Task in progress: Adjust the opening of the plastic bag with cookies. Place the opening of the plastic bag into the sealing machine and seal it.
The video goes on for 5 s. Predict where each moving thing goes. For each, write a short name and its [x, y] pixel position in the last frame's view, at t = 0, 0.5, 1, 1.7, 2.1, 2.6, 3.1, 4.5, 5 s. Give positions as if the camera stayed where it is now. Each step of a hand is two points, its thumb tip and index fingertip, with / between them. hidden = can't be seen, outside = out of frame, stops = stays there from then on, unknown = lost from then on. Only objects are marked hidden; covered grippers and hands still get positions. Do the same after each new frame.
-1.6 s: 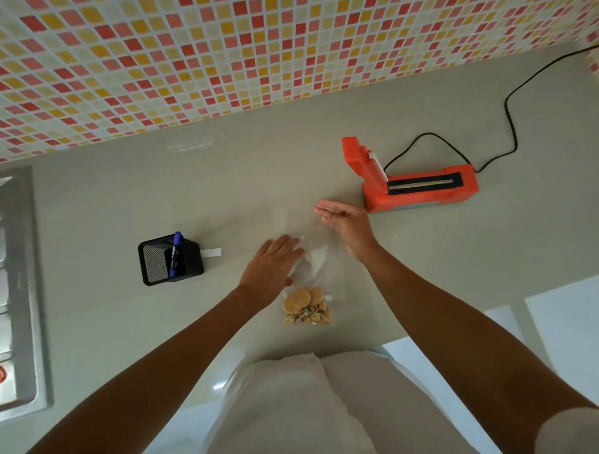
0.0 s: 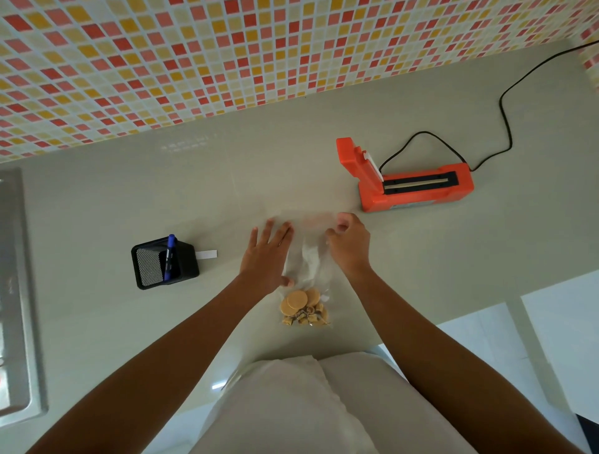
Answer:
clear plastic bag of cookies: [306, 276] [306, 278] [305, 276] [357, 273] [418, 249] [436, 244] stops
left hand: [294, 280]/[289, 224] [293, 281]/[289, 224] [297, 282]/[271, 211] [353, 239]/[352, 245] [401, 211]/[408, 220] [413, 206]/[425, 210] [425, 207]/[435, 215] [410, 206]/[418, 209] [413, 206]/[420, 209]
right hand: [331, 232]/[337, 219] [304, 233]/[317, 221] [321, 235]/[320, 236] [388, 241]/[386, 241] [444, 209]/[439, 218] [447, 193]/[442, 206] [447, 193]/[442, 204] [448, 195]/[448, 210] [450, 199]/[451, 208]

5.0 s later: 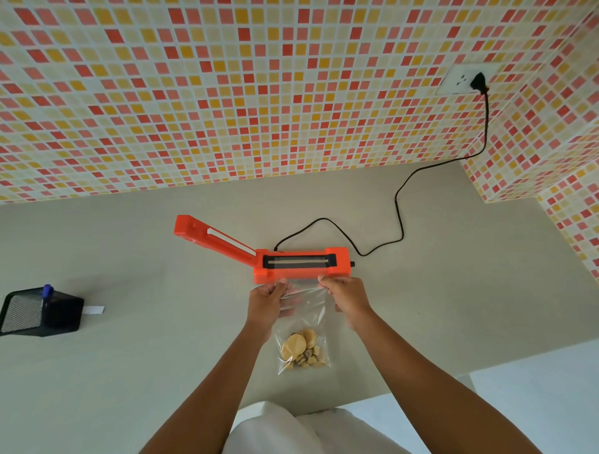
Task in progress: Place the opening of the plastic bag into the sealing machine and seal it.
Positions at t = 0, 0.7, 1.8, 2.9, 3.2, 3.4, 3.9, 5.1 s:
right hand: [320, 277]/[319, 286] [280, 229]/[274, 221] [298, 231]/[294, 206] [346, 251]/[342, 244] [345, 254]/[342, 248] [344, 254]/[345, 247] stops

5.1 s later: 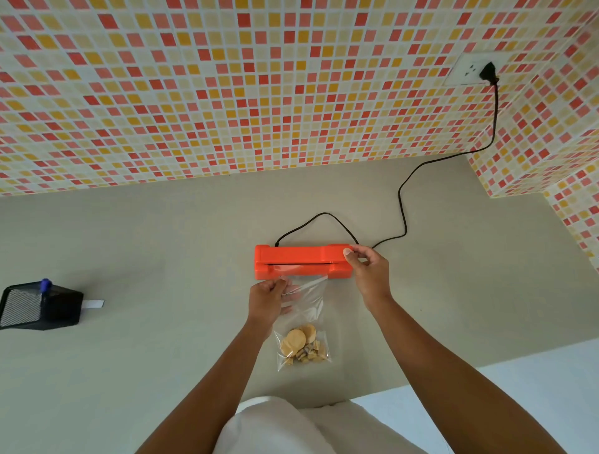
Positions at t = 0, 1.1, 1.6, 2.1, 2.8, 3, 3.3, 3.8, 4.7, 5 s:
clear plastic bag of cookies: [303, 319] [302, 320] [300, 320] [301, 318] [302, 318] [303, 317] [305, 310] stops
left hand: [285, 279]/[292, 286] [283, 278]/[292, 285] [284, 279]/[291, 284] [283, 278]/[292, 283] [283, 277]/[291, 283] [283, 276]/[291, 281] [282, 272]/[290, 276] [282, 269]/[290, 273] [283, 271]/[293, 275] [283, 264]/[291, 269]
right hand: [347, 249]/[349, 246] [284, 214]/[286, 203] [206, 212]/[208, 198] [227, 203]/[215, 192] [323, 281]/[319, 279] [324, 277]/[320, 274] [322, 269]/[317, 265] [323, 265]/[318, 260] [323, 266]/[319, 270] [324, 266]/[320, 273]

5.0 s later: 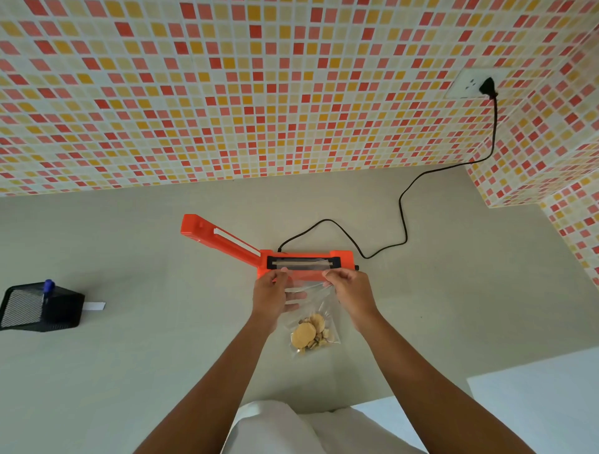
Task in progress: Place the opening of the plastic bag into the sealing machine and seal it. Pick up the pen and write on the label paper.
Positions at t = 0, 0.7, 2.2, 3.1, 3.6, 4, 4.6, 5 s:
clear plastic bag of cookies: [310, 311] [313, 307] [317, 299] [344, 253] [316, 272] [277, 291] [104, 338] [78, 332]
left hand: [287, 269]/[295, 274] [290, 266]/[295, 268] [289, 264]/[299, 266] [318, 221]/[327, 224] [288, 260]/[297, 259] [257, 272]/[265, 274] [113, 303]/[129, 301] [114, 324]/[113, 315]
right hand: [327, 272]/[323, 278] [329, 278]/[323, 284] [333, 277]/[347, 247] [327, 279]/[337, 258] [336, 265]/[337, 255] [294, 288]/[290, 285] [176, 326]/[172, 326] [156, 310]/[149, 310]

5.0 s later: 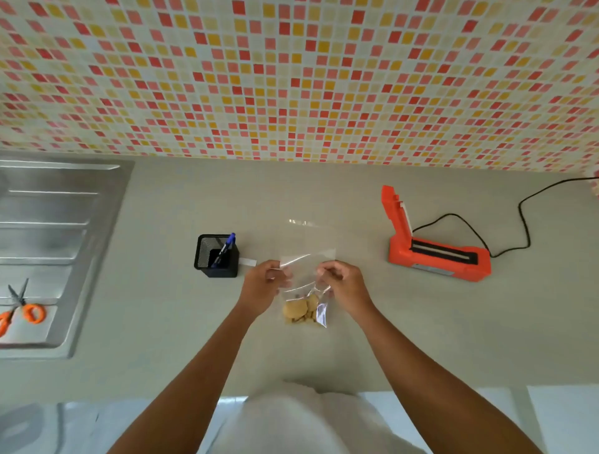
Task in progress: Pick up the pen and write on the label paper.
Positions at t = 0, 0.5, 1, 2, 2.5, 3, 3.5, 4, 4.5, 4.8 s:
clear plastic bag of cookies: [307, 279] [301, 272] [278, 286] stops
blue marker pen: [224, 251] [224, 251] [240, 243] [276, 225] [295, 231] [282, 250] [296, 246] [302, 242] [292, 245] [278, 257]
small blue pen cap: hidden [212, 265] hidden hidden [218, 284] [216, 291] stops
small white label paper: [247, 262] [247, 262] [247, 262] [247, 262] [247, 262] [247, 262] [246, 262] [250, 267] [253, 272] [255, 275]
left hand: [287, 279]/[285, 271] [285, 272]/[286, 274] [250, 229]/[245, 224] [246, 251]/[240, 254] [218, 286]/[219, 288] [213, 292]/[215, 289] [258, 269]/[246, 252] [242, 274]/[249, 263] [245, 271]/[251, 271] [244, 273]/[246, 269]
right hand: [320, 273]/[318, 272] [319, 268]/[321, 268] [304, 250]/[315, 238] [259, 224]/[251, 233] [283, 227]/[276, 239] [269, 244]/[260, 258] [286, 240]/[278, 254] [293, 237]/[284, 251] [277, 236]/[270, 243] [258, 243]/[261, 261]

